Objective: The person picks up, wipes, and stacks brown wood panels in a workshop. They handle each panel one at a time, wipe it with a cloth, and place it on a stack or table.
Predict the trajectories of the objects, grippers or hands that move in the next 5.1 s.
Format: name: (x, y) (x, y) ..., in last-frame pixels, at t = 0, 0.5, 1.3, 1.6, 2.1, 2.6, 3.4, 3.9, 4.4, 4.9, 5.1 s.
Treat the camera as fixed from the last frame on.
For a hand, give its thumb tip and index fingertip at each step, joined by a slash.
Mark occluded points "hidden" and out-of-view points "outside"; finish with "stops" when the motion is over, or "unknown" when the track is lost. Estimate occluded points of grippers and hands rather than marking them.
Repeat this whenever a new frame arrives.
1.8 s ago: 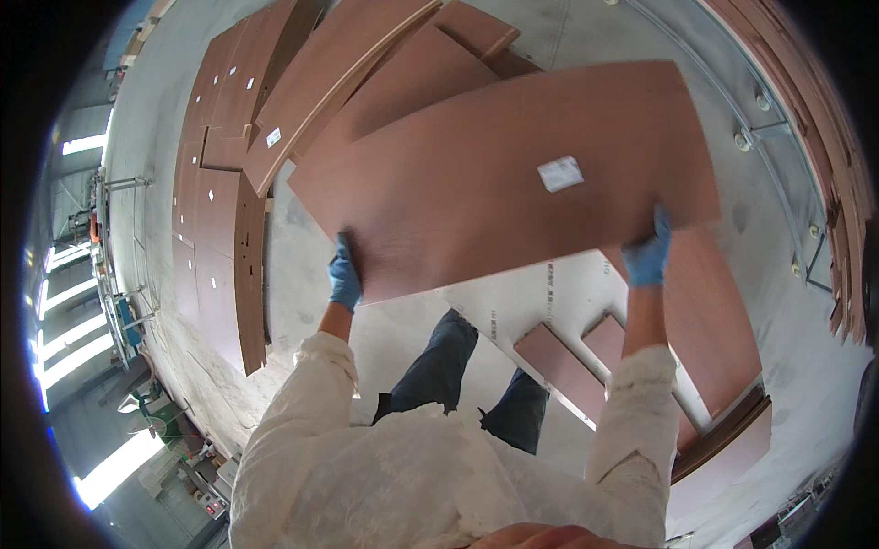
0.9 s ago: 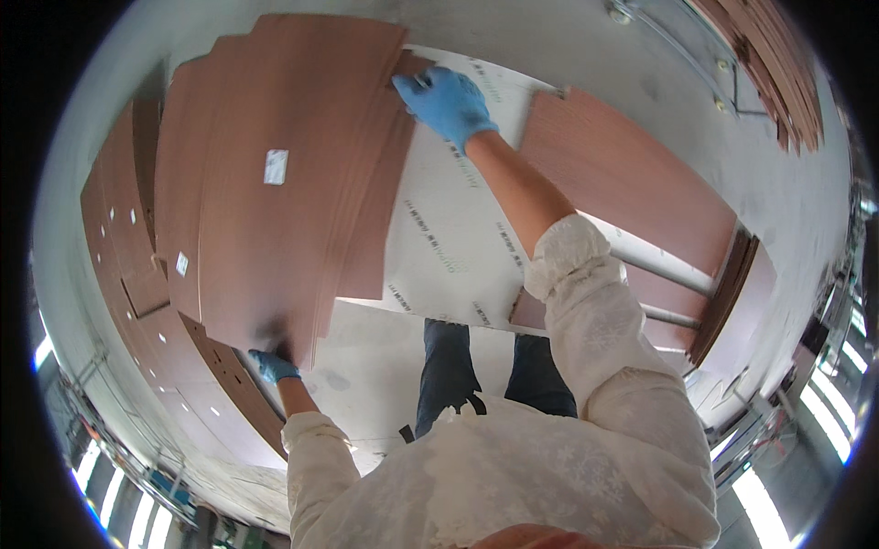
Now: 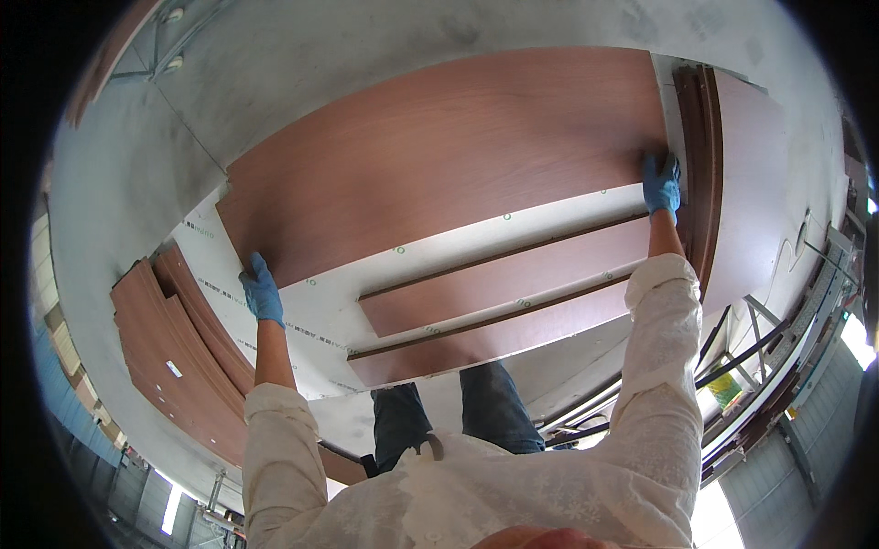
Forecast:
brown wood panel with notched corner: (453, 151) (441, 153) (456, 395) (537, 434) (644, 450) (647, 474) (599, 490) (572, 445) (564, 433) (572, 437) (570, 441)
off-white wiping cloth: hidden hidden hidden hidden (531, 543) (531, 543) (531, 543) (531, 543) (519, 539) (594, 518) (576, 521)
left hand: (255, 254)/(250, 268) (215, 261)/(235, 278) (236, 431)/(247, 423) (244, 428)/(220, 408) (711, 415)/(683, 380) (744, 417)/(739, 401) (688, 455)/(688, 443) (680, 450)/(679, 442) stops
right hand: (651, 154)/(675, 153) (693, 136)/(692, 161) (684, 392)/(669, 394) (656, 468)/(642, 462) (620, 510)/(609, 505) (569, 530)/(562, 522) (521, 535)/(514, 530) (530, 545)/(523, 546) (519, 543)/(517, 541) (589, 515)/(588, 524) (570, 522)/(568, 526)

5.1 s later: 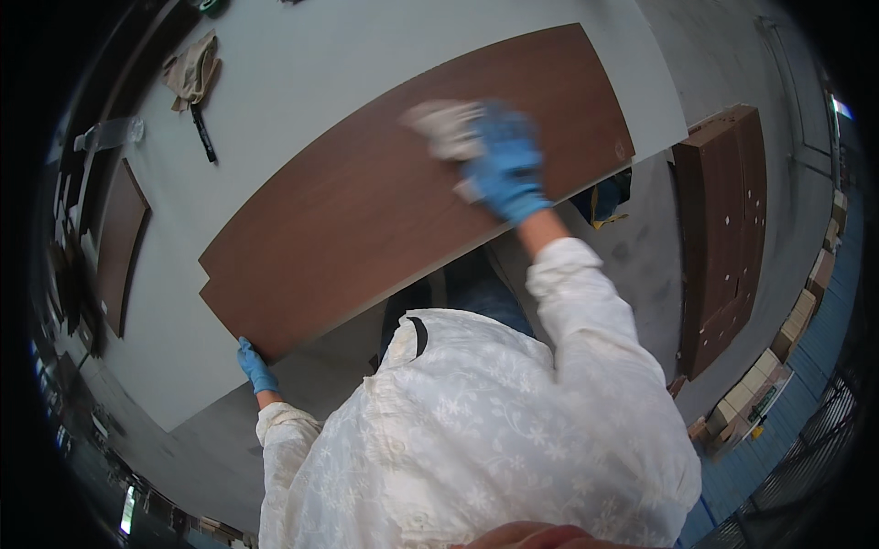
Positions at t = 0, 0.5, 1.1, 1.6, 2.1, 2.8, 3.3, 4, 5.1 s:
brown wood panel with notched corner: (409, 192) (410, 181) (399, 181) (400, 181) (401, 180) (406, 179) (394, 191) (370, 191) (434, 187)
off-white wiping cloth: (450, 133) (497, 167) (611, 131) (609, 136) (634, 120) (567, 130) (519, 84) (231, 374) (649, 43)
left hand: (239, 335)/(252, 340) (237, 334)/(245, 328) (236, 334)/(242, 329) (236, 333)/(241, 329) (236, 332)/(244, 327) (239, 333)/(246, 330) (244, 335)/(255, 334) (232, 344)/(252, 324) (233, 357)/(240, 350)
right hand: (475, 158)/(481, 119) (518, 177)/(530, 142) (588, 145)/(612, 129) (586, 149)/(613, 134) (644, 123)/(649, 123) (550, 156)/(575, 127) (532, 113)/(542, 97) (264, 354)/(241, 344) (633, 71)/(647, 57)

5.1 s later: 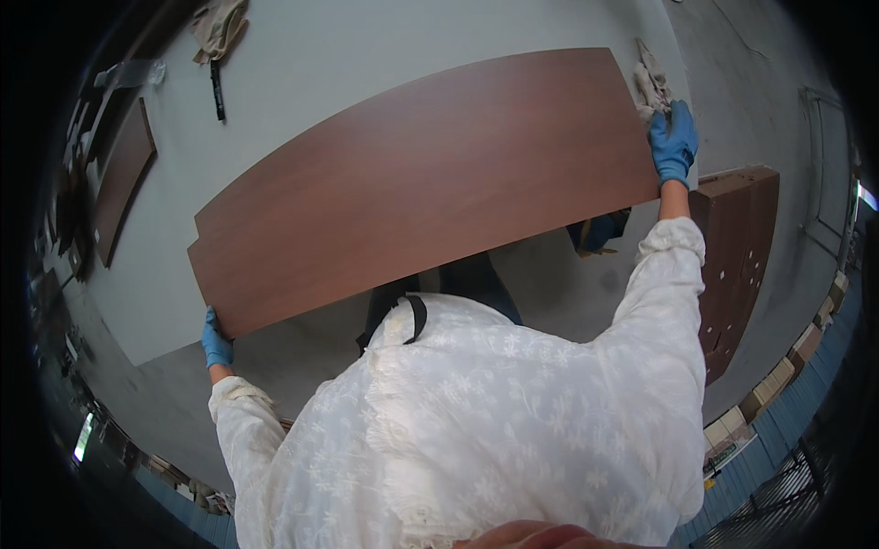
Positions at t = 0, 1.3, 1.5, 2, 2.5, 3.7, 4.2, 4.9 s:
brown wood panel with notched corner: (426, 185) (352, 131) (362, 144) (396, 195) (400, 194) (366, 200) (376, 190) (374, 194)
off-white wiping cloth: (652, 85) (652, 85) (652, 85) (652, 85) (632, 58) (499, 79) (352, 249) (425, 105)
left hand: (208, 308)/(217, 302) (153, 310)/(169, 270) (160, 293)/(169, 263) (222, 338)/(237, 318) (265, 318)/(284, 302) (267, 312)/(292, 292) stops
right hand: (656, 110)/(674, 100) (654, 40)/(628, 21) (651, 52)/(625, 45) (635, 115)/(630, 99) (636, 89)/(646, 73) (517, 65)/(522, 49) (415, 250)/(406, 229) (436, 128)/(444, 95)

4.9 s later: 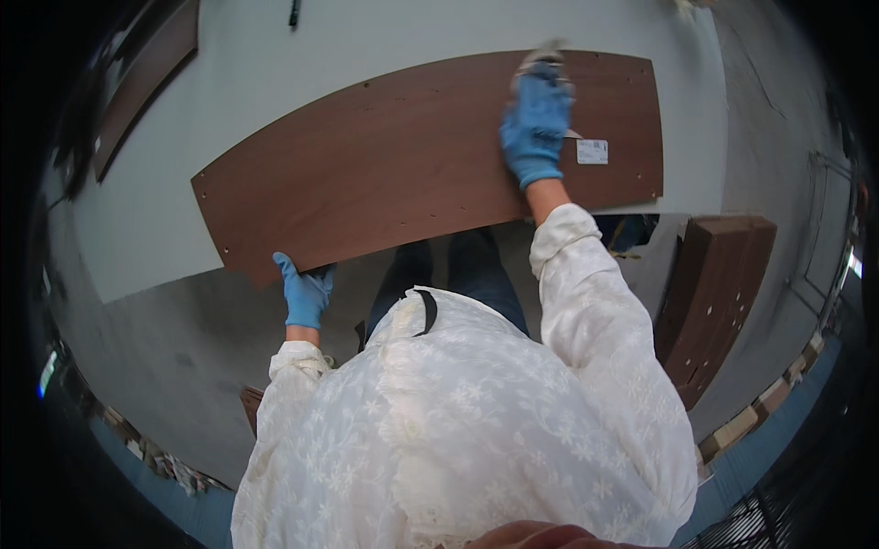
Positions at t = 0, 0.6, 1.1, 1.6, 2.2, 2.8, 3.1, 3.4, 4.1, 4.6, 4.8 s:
brown wood panel with notched corner: (426, 154) (369, 165) (365, 165) (390, 161) (444, 154) (561, 267) (641, 348) (663, 397) (680, 430) (681, 440) (681, 441)
off-white wiping cloth: (544, 69) (331, 91) (245, 265) outside outside outside outside outside hidden hidden hidden
left hand: (276, 254)/(300, 242) (290, 247)/(314, 232) (316, 272)/(328, 251) (310, 240)/(339, 222) (295, 255)/(304, 237) (364, 206)/(395, 175) (659, 312)/(662, 291) (701, 372)/(701, 364) (721, 407)/(719, 403) (717, 421)/(715, 416) (714, 421)/(712, 418)
right hand: (523, 99)/(541, 71) (351, 132)/(347, 98) (303, 270)/(280, 264) (478, 22)/outside (673, 138)/(665, 158) (604, 378)/(585, 372) (581, 422)/(565, 414) (581, 453)/(570, 444) (600, 468)/(594, 460) (623, 468)/(616, 462) (627, 468)/(621, 463)

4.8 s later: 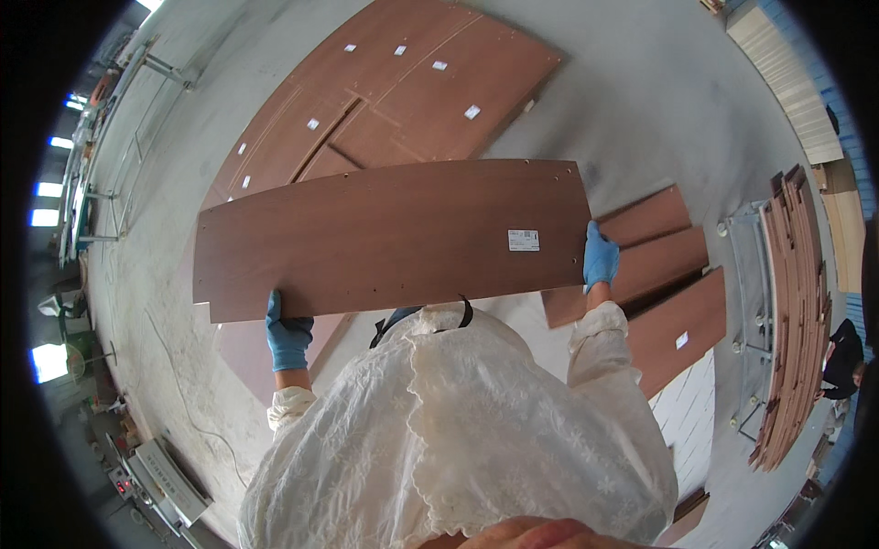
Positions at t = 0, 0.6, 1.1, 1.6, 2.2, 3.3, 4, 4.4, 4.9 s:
brown wood panel with notched corner: (391, 236) (484, 75) (565, 28) (588, 3) outside outside (387, 14) (384, 20) (384, 27)
left hand: (275, 293)/(282, 287) (386, 81)/(387, 83) (484, 27)/(484, 32) outside/(530, 1) outside outside (371, 47)/(372, 49) (370, 42)/(368, 49) (382, 29)/(379, 38)
right hand: (593, 222)/(591, 240) (650, 130)/(647, 147) (680, 66)/(678, 80) (681, 29)/(680, 39) outside outside outside outside outside

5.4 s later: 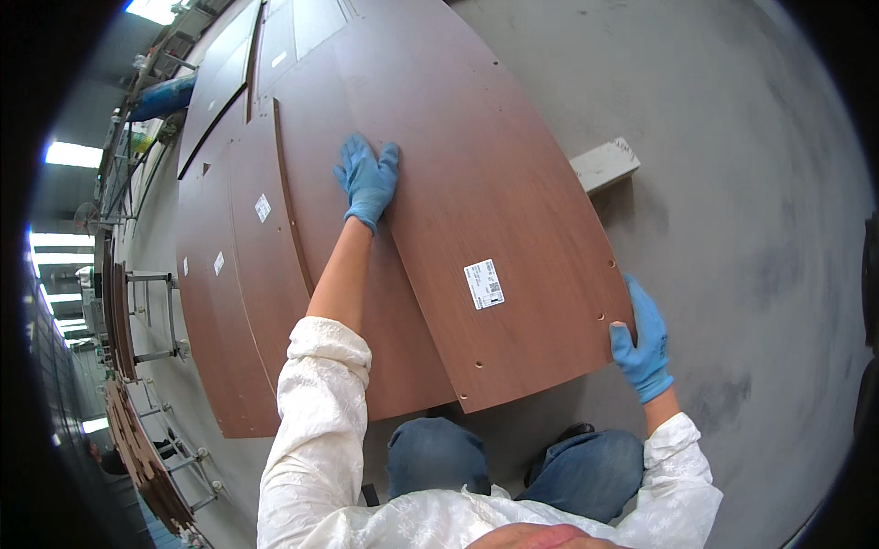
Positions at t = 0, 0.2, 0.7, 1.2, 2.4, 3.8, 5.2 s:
brown wood panel with notched corner: (442, 165) (446, 162) (491, 211) (491, 219) (490, 265) (520, 223) (453, 172)
left hand: (392, 146)/(354, 137) (390, 139)/(351, 131) (415, 166)/(383, 137) (425, 197)/(387, 166) (485, 378)/(504, 333) (481, 377)/(500, 333) (443, 286)/(421, 240)
right hand: (613, 323)/(629, 282) (613, 309)/(624, 273) (614, 300)/(622, 270) (614, 294)/(614, 267) (621, 289)/(616, 271) (623, 316)/(627, 294) (548, 123)/(543, 125)

